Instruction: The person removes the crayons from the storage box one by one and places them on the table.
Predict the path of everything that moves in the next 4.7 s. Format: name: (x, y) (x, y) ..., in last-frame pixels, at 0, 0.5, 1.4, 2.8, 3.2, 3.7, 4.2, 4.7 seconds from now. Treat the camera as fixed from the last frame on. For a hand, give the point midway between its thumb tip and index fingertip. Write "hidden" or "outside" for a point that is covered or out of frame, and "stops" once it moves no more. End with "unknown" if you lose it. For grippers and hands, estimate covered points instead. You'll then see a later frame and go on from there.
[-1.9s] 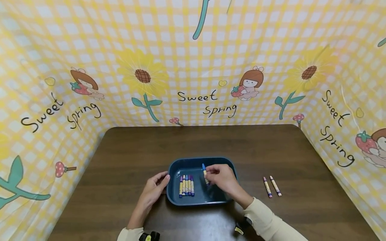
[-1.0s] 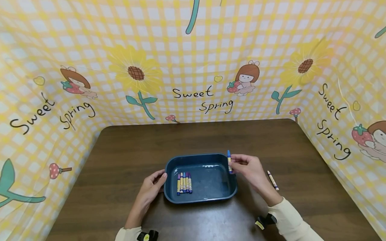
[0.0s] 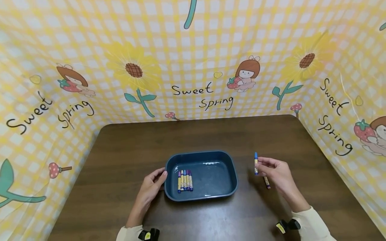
blue crayon: (256, 163) (266, 165) (258, 175) stops
right hand: (248, 161) (256, 162) (250, 174) (252, 176) (254, 169) (247, 157) (232, 151) (213, 153)

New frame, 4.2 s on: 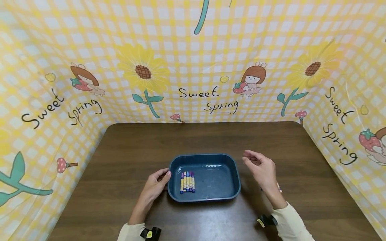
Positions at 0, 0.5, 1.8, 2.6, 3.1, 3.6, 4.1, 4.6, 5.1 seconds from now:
right hand: (236, 154) (217, 155) (187, 174) (185, 179) (185, 178) (186, 179) (188, 180) (188, 178) (189, 172)

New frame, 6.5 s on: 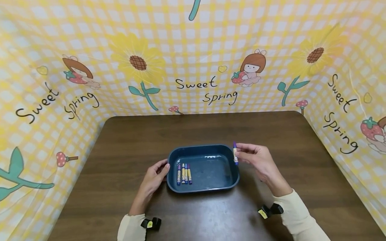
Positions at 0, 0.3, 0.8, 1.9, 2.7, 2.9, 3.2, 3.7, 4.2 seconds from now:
violet crayon: (236, 154) (246, 153) (257, 159) (254, 169) stops
right hand: (229, 149) (238, 149) (249, 154) (247, 166) (248, 170) (247, 170) (247, 170) (252, 159) (247, 157)

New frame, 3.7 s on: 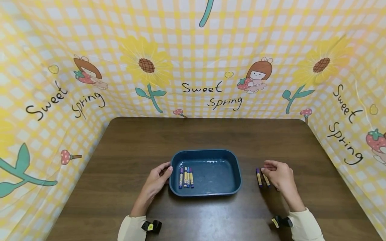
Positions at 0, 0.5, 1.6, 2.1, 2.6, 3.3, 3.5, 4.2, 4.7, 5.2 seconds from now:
right hand: (255, 165) (251, 162) (227, 151) (210, 153) (196, 156) (184, 166) (184, 168) (185, 171) stops

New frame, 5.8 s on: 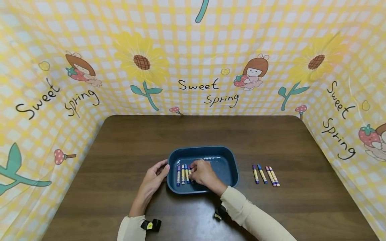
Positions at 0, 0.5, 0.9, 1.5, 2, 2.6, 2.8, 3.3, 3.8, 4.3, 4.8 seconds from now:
reddish-purple crayon: (191, 173) (192, 172) (193, 172) (193, 170) (203, 165) (224, 159) (233, 159) (255, 160) (257, 163) (252, 168) (250, 171)
right hand: (183, 172) (184, 170) (186, 169) (186, 166) (196, 162) (217, 157) (226, 156) (246, 158) (249, 161) (245, 165) (242, 169)

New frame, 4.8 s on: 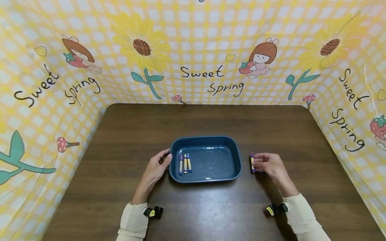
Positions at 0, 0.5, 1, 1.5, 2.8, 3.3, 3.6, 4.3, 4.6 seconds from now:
right hand: (245, 160) (244, 161) (244, 162) (243, 162) (241, 140) (222, 140) (212, 141) (189, 147) (182, 151)

